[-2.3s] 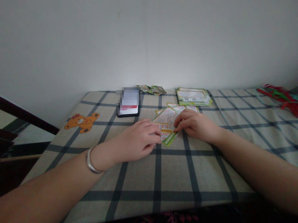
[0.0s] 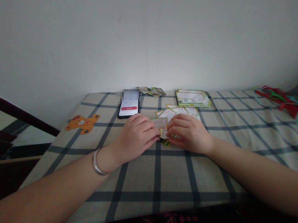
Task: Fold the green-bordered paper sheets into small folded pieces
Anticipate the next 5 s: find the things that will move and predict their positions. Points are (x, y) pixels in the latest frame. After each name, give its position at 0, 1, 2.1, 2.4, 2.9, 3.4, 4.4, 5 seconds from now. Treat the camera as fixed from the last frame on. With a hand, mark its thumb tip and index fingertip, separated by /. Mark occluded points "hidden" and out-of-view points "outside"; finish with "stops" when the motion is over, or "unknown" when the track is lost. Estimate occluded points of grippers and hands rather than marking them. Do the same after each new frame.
partly folded green-bordered paper sheet: (161, 128) (161, 128) (162, 131) (165, 132) stops
left hand: (159, 137)/(157, 134) (149, 131)/(153, 130) (151, 127)/(156, 118) (157, 140)/(165, 137) (155, 141)/(163, 135) (155, 141)/(163, 136) (156, 143)/(165, 143) (157, 143)/(164, 143)
right hand: (168, 137)/(168, 137) (173, 130)/(169, 129) (171, 126)/(171, 121) (170, 127)/(172, 127) (173, 131)/(169, 128) (177, 133)/(168, 127) (175, 138)/(171, 140) (169, 133)/(169, 134)

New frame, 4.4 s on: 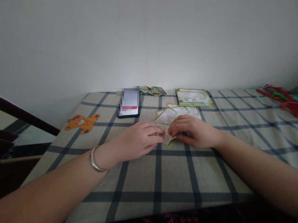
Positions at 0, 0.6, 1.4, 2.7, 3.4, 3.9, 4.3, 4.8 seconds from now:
right hand: (176, 137)/(172, 140) (169, 132)/(170, 134) (169, 135)/(168, 134) (170, 133)/(167, 131) (170, 133)/(165, 130) (171, 133)/(166, 131) (171, 141)/(169, 141) (174, 136)/(173, 136)

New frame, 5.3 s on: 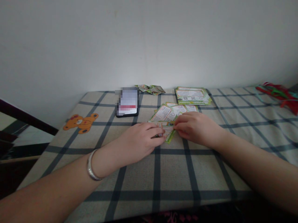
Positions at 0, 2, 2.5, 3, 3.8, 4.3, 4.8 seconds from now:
partly folded green-bordered paper sheet: (166, 130) (165, 131) (165, 131) (162, 130) (164, 139) (161, 140) (162, 140)
left hand: (156, 143)/(165, 140) (153, 139)/(161, 130) (157, 147)/(162, 139) (157, 139)/(161, 135) (159, 142)/(164, 142) (155, 138)/(159, 137) (159, 140)/(159, 135)
right hand: (178, 130)/(178, 132) (176, 128)/(175, 128) (175, 126)/(168, 122) (176, 131)/(168, 129) (174, 136)/(163, 129) (173, 141)/(167, 138) (171, 140)/(171, 139)

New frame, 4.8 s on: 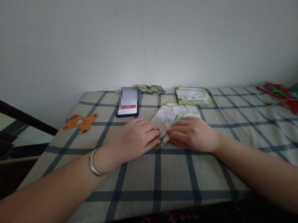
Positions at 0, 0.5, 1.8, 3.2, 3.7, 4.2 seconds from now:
left hand: (160, 140)/(160, 135) (157, 142)/(158, 135) (158, 137)/(154, 137) (157, 135)/(151, 136) stops
right hand: (171, 140)/(171, 138) (169, 141)/(172, 140) (167, 139)/(170, 140) (165, 134)/(167, 136) (163, 133)/(167, 134) (162, 132)/(166, 133)

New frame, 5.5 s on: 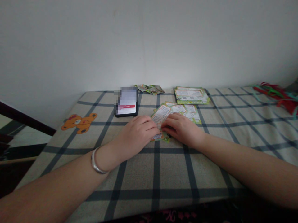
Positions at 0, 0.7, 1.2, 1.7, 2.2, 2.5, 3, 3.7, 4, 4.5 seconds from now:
left hand: (156, 135)/(158, 134) (155, 135)/(159, 134) (157, 137)/(156, 137) (152, 138)/(154, 136) (149, 136)/(150, 137) (147, 134)/(150, 135) (147, 134)/(150, 138) (155, 135)/(157, 122) (156, 139)/(157, 125) (156, 139)/(158, 122)
right hand: (162, 129)/(163, 130) (171, 134)/(164, 135) (167, 136)/(165, 136) (174, 134)/(173, 136) (181, 134)/(179, 136) (184, 132)/(180, 135) (185, 131)/(180, 136) (169, 132)/(166, 127) stops

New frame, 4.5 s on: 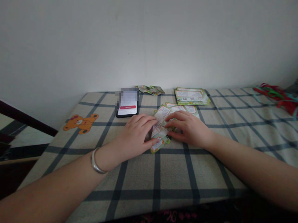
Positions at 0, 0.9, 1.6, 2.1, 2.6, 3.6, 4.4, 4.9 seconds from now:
partly folded green-bordered paper sheet: (159, 138) (167, 128) (162, 131) (163, 130) (163, 134) (164, 137) (162, 132) (162, 131)
left hand: (157, 140)/(158, 123) (158, 135)/(165, 133) (159, 141)/(159, 136) (155, 137)/(160, 135) (152, 135)/(158, 136) (159, 142)/(160, 141) (155, 141)/(155, 135) (157, 142)/(155, 136)
right hand: (169, 134)/(166, 128) (174, 128)/(176, 129) (170, 135)/(170, 134) (170, 145)/(165, 135) (170, 137)/(165, 133) (169, 138)/(165, 130) (170, 140)/(168, 132) (172, 137)/(171, 137)

